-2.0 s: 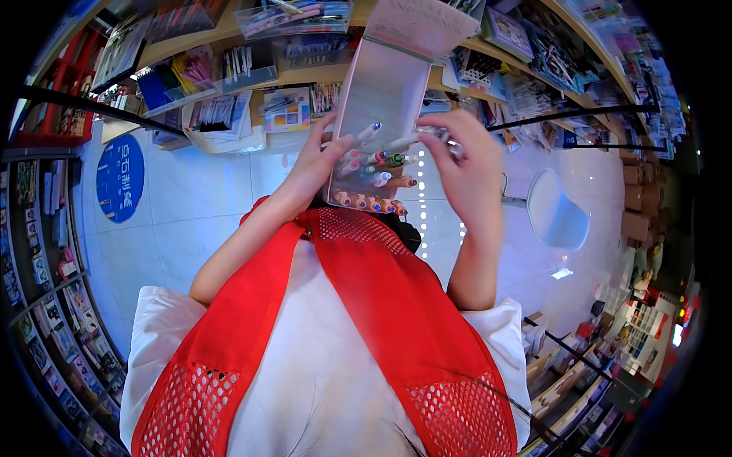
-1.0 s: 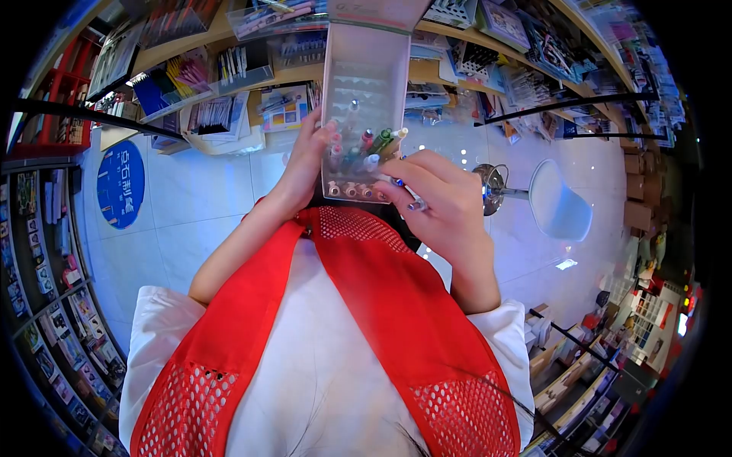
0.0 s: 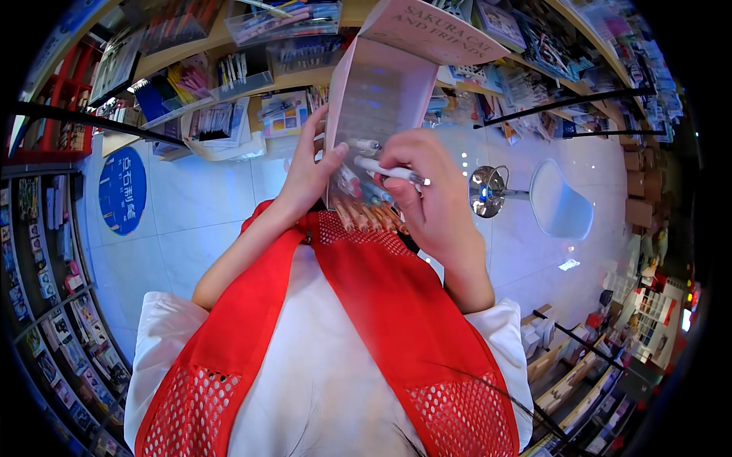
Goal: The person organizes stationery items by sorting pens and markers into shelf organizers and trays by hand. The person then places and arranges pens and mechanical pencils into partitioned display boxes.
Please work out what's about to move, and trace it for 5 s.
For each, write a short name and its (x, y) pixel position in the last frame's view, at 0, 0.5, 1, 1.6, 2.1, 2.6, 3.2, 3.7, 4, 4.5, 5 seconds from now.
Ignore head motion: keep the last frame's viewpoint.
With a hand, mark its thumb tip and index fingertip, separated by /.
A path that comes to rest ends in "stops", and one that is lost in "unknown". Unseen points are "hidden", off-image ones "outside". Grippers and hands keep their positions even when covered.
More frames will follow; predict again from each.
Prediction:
pink pen display box: (377, 120) (367, 119) (380, 118) (382, 115) (408, 122) (474, 137) (507, 126) (513, 116) (494, 119) (503, 117) (517, 82)
white pen with blue jewel top: (391, 171) (365, 161) (366, 145) hidden hidden hidden hidden hidden hidden hidden hidden
white pen with pale top: hidden hidden hidden (402, 144) (427, 144) (480, 155) (498, 138) (504, 135) (489, 129) (499, 133) hidden
left hand: (345, 147)/(326, 104) (337, 142)/(320, 108) (345, 146)/(331, 104) (341, 134)/(339, 106) (364, 137)/(367, 122) (433, 142)/(425, 131) (473, 137)/(485, 146) (489, 137)/(476, 132) (468, 140)/(468, 146) (475, 133)/(468, 136) (510, 104)/(501, 96)
right hand: (371, 183)/(389, 163) (364, 177)/(373, 154) (384, 159)/(378, 137) (438, 164)/(422, 149) (432, 138)/(429, 131) (493, 150)/(489, 149) (505, 158)/(512, 143) (514, 152)/(499, 136) (496, 154)/(481, 144) (490, 149)/(487, 138) (514, 98)/(509, 96)

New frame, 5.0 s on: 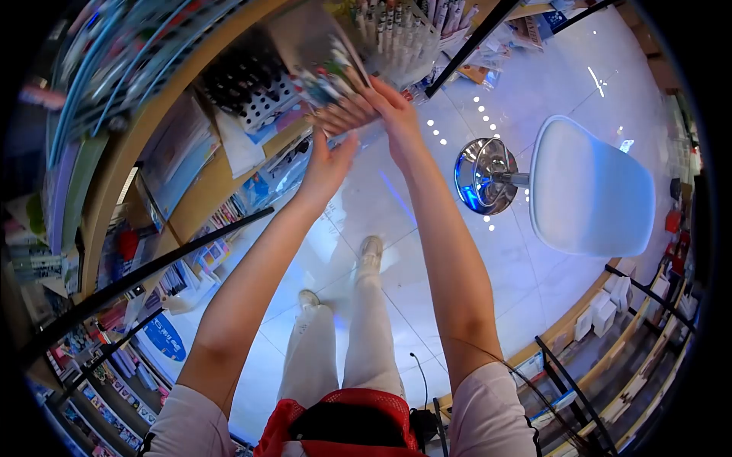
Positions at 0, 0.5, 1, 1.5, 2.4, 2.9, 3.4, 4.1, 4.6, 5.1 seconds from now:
pink pen display box: (326, 66) (342, 40) (347, 56) (347, 56) (347, 56) (347, 56) hidden hidden hidden hidden
Naruto mechanical pencil display box: (249, 87) (249, 87) (249, 87) (260, 76) (250, 97) (284, 221) (200, 439) outside (132, 455) outside
black mechanical pencil: hidden hidden hidden hidden (254, 107) (298, 258) outside hidden hidden hidden
left hand: (354, 133)/(338, 115) (353, 87)/(327, 70) (347, 97)/(322, 80) (260, 83)/(256, 82) (231, 126)/(229, 119) (263, 269)/(266, 251) outside/(190, 430) outside outside/(151, 453) outside
right hand: (369, 92)/(370, 83) (393, 91)/(420, 89) (397, 119)/(417, 94) (371, 215)/(379, 189) (298, 98)/(298, 92) (343, 257)/(336, 238) outside unknown

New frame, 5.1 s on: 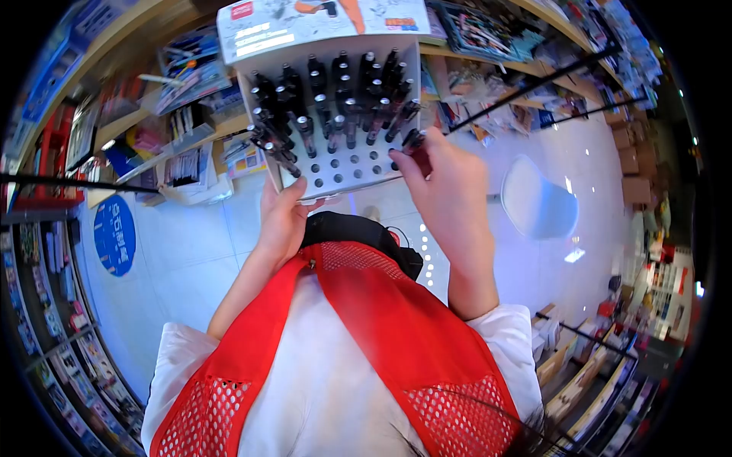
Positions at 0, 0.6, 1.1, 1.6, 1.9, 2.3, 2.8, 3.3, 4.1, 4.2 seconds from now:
Naruto mechanical pencil display box: (334, 114) (421, 70) (502, 75) (512, 216) (522, 238) (524, 222) (528, 157) (517, 155) (553, 211) (555, 218)
black mechanical pencil: (408, 146) (473, 119) (538, 90) (533, 186) (544, 199) (540, 184) (540, 135) (525, 137) (558, 187) (560, 193)
black mechanical pencil: (401, 121) (470, 93) (547, 69) (586, 168) (595, 201) (583, 191) (581, 106) (567, 127) (577, 200) (577, 206)
left hand: (301, 179)/(296, 154) (397, 124)/(381, 104) (520, 124)/(487, 110) (543, 233)/(518, 229) (549, 248)/(524, 247) (552, 231)/(529, 230) (556, 177)/(535, 182) (533, 178)/(517, 177) (560, 219)/(548, 226) (562, 224)/(550, 231)
right hand: (393, 157)/(413, 150) (489, 100)/(477, 74) (546, 72)/(548, 61) (585, 172)/(586, 165) (594, 201)/(595, 197) (583, 190)/(584, 187) (583, 111)/(579, 107) (579, 123)/(573, 112) (576, 195)/(579, 200) (577, 201)/(580, 207)

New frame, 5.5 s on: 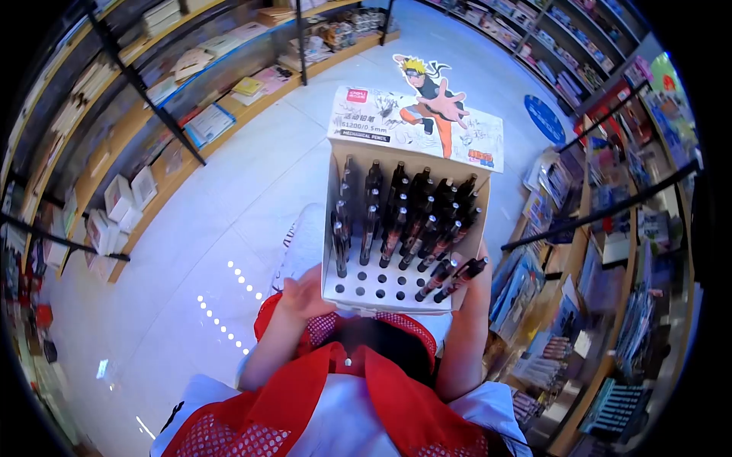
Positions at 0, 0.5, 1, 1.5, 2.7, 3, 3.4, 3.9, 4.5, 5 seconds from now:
Naruto mechanical pencil display box: (404, 223) (432, 211) (456, 232) (431, 220) (430, 236) (436, 241) (443, 252) (448, 258) (484, 290) (458, 260)
black mechanical pencil: (460, 280) (482, 281) (495, 297) (475, 290) (474, 316) (479, 317) (483, 329) (494, 341) (499, 362) (492, 334)
black mechanical pencil: (436, 280) (457, 275) (475, 292) (457, 281) (444, 308) (448, 309) (463, 321) (466, 334) (477, 351) (469, 325)
black mechanical pencil: (440, 246) (466, 239) (485, 259) (471, 252) (500, 270) (507, 275) (489, 282) (505, 298) (550, 349) (527, 320)
left hand: (292, 286)/(354, 252) (374, 269)/(371, 209) (391, 277)/(392, 216) (376, 273)/(370, 216) (370, 286)/(380, 245) (380, 291)/(386, 250) (390, 298)/(396, 253) (392, 302)/(395, 264) (417, 315)/(431, 256) (407, 297)/(410, 254)
right hand: (448, 258)/(453, 217) (501, 259)/(525, 229) (530, 267)/(539, 253) (486, 246)/(495, 227) (517, 282)/(529, 258) (516, 277)/(524, 266) (488, 288)/(505, 273) (511, 303)/(530, 294) (585, 372)/(596, 361) (533, 325)/(553, 322)

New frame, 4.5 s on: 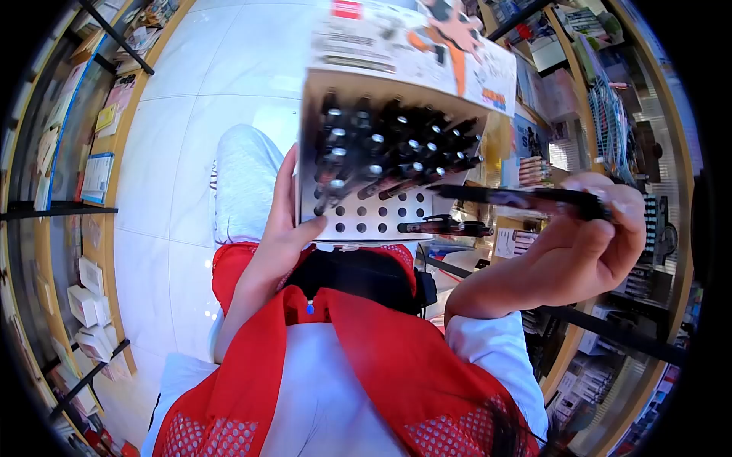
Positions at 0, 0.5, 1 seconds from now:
Naruto mechanical pencil display box: (389, 149) (336, 132) (317, 126)
black mechanical pencil: (462, 228) (434, 196) (391, 164)
black mechanical pencil: (426, 227) (398, 200) (378, 175)
black mechanical pencil: (517, 200) (450, 168) (372, 154)
left hand: (322, 224)/(299, 148) (297, 212)/(277, 162) (290, 203)/(269, 155)
right hand: (602, 230)/(608, 199) (466, 171)/(497, 153) (398, 142)/(398, 123)

